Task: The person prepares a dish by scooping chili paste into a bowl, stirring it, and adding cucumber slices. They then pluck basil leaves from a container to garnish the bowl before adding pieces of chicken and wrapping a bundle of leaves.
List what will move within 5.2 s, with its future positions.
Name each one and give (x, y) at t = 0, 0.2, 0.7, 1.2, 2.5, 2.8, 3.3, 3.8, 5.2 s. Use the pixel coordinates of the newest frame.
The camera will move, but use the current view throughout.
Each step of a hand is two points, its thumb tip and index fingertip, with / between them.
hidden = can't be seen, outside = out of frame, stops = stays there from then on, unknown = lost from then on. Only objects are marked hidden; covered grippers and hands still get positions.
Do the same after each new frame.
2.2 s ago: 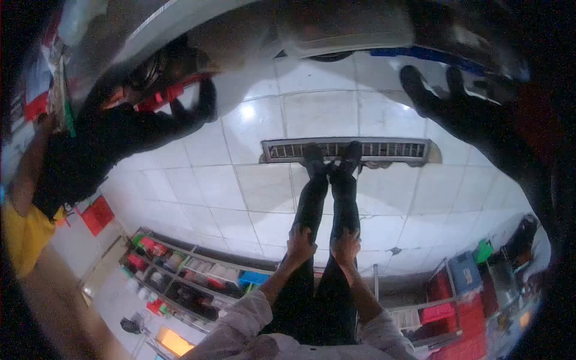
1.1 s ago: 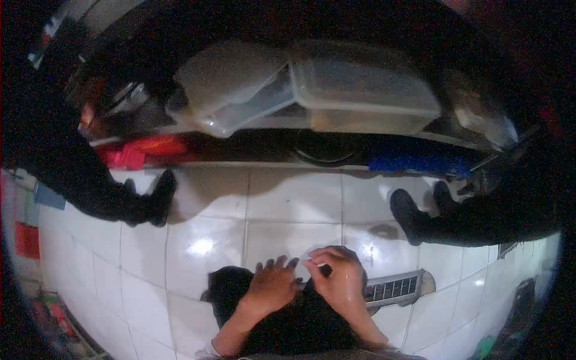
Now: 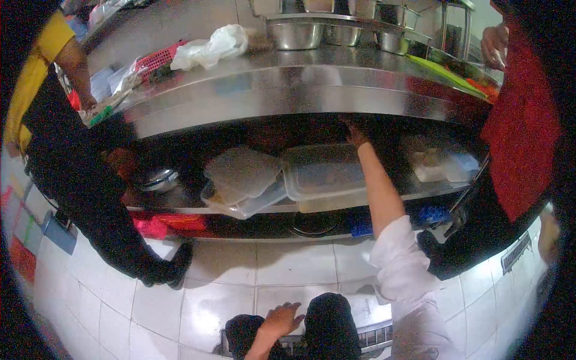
left hand: (301, 314)/(297, 302) (297, 315)/(292, 303) (291, 311)/(286, 301) (285, 309)/(290, 302) unknown
right hand: (343, 119)/(343, 112) (339, 114)/(342, 105) (361, 106)/(355, 105) (308, 259)/(309, 241) unknown

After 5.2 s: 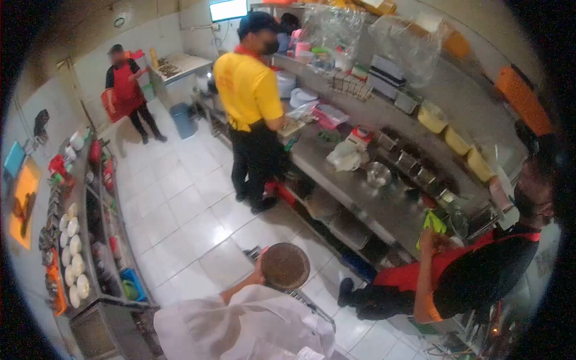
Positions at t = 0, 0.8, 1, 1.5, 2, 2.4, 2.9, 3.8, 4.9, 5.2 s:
round brown clay bowl: hidden (301, 212) (313, 200) (342, 180) (362, 170) (400, 176) (417, 174) (417, 174) (408, 179) (393, 182)
metal spoon: hidden hidden hidden hidden hidden (446, 179) (437, 177) (433, 172) hidden hidden
right hand: (380, 251)/(386, 239) (330, 264)/(326, 265) (357, 241)/(354, 241) (435, 181)/(434, 187) (438, 165)/(439, 170) (443, 175)/(440, 176) (443, 175)/(441, 175) (439, 175)/(440, 173) (437, 170)/(439, 170) (436, 178)/(439, 178)

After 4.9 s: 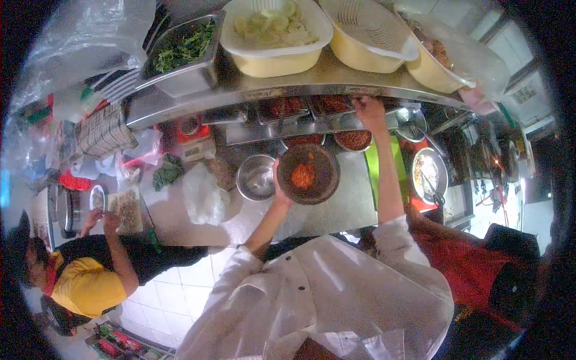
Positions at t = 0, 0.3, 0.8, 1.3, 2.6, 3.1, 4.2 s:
round brown clay bowl: (308, 174) (291, 201) (267, 217) (272, 228) (241, 271) (231, 270) (223, 268)
metal spoon: hidden hidden hidden hidden (242, 300) (241, 301) (220, 281)
left hand: (277, 157)/(300, 150) (258, 186)/(282, 177) (232, 210)/(251, 195) (237, 220)/(260, 206) (231, 274)/(238, 256) (203, 273)/(219, 256) (203, 267)/(212, 253)
right hand: (346, 106)/(349, 98) (347, 104)/(352, 99) (345, 123)/(351, 105) (343, 122)/(345, 119) (259, 302)/(262, 301) (255, 302)/(259, 301) (234, 287)/(236, 285)

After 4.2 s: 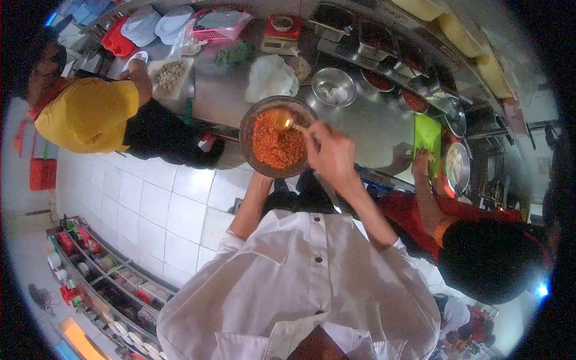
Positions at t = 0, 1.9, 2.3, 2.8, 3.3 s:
round brown clay bowl: (279, 138) (265, 142) (266, 145) hidden hidden
metal spoon: (297, 127) (282, 154) (287, 135) (299, 149) (300, 144)
left hand: (258, 128)/(276, 116) (243, 133)/(261, 119) (233, 131)/(259, 114) unknown
right hand: (310, 139)/(314, 137) (301, 150)/(304, 149) (305, 143)/(309, 142) (310, 154)/(314, 153) (311, 157)/(315, 157)

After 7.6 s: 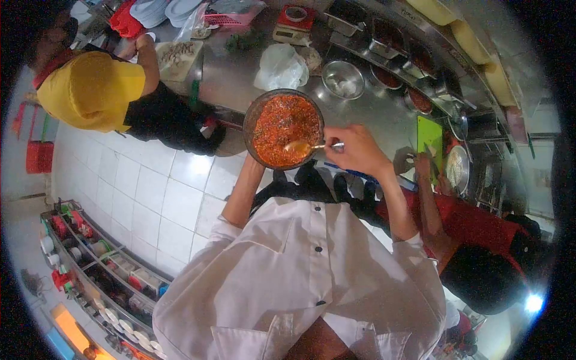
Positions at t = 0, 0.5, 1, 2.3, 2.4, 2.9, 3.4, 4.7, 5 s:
round brown clay bowl: hidden (284, 132) (284, 133) (294, 133) (295, 132) (294, 133) (294, 134) (311, 148) (312, 147)
metal spoon: (314, 147) (319, 135) (322, 140) (337, 140) (335, 146) (347, 127) (343, 132) (317, 134) (316, 121)
right hand: (333, 142)/(336, 138) (337, 135)/(341, 130) (338, 140)/(341, 134) (354, 135)/(358, 131) (349, 139)/(353, 135) (359, 124)/(362, 120) (356, 122)/(355, 116) (336, 125)/(340, 119) (338, 117)/(343, 110)

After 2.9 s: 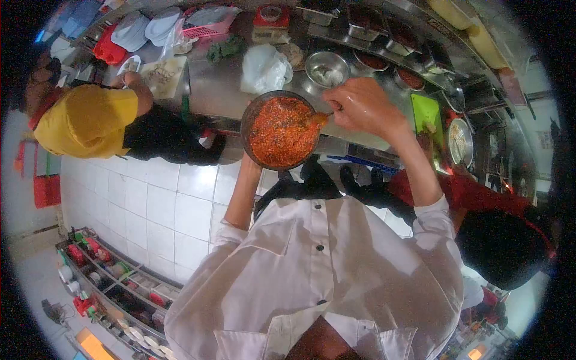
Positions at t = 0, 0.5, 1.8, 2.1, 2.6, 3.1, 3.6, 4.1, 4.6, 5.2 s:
round brown clay bowl: (281, 130) (281, 131) (301, 142) (302, 142) (302, 142) (298, 140) (301, 137) (298, 134) (292, 130) (284, 127)
metal spoon: (328, 115) (323, 121) (296, 128) (293, 114) (304, 112) (300, 124) (322, 109) (313, 114) (323, 115) (321, 123)
left hand: (250, 105)/(277, 100) (251, 105)/(279, 100) (282, 120)/(297, 112) (280, 121)/(297, 113) (278, 121)/(296, 113) (272, 119)/(292, 112) (278, 119)/(296, 112) (284, 125)/(297, 112) (280, 120)/(290, 105) (267, 118)/(280, 103)
right hand: (339, 110)/(342, 105) (335, 108)/(333, 103) (313, 115)/(316, 108) (314, 107)/(317, 99) (322, 115)/(325, 110) (320, 119)/(325, 114) (335, 112)/(341, 112) (324, 118)/(332, 117) (328, 121)/(337, 121) (326, 126)/(334, 125)

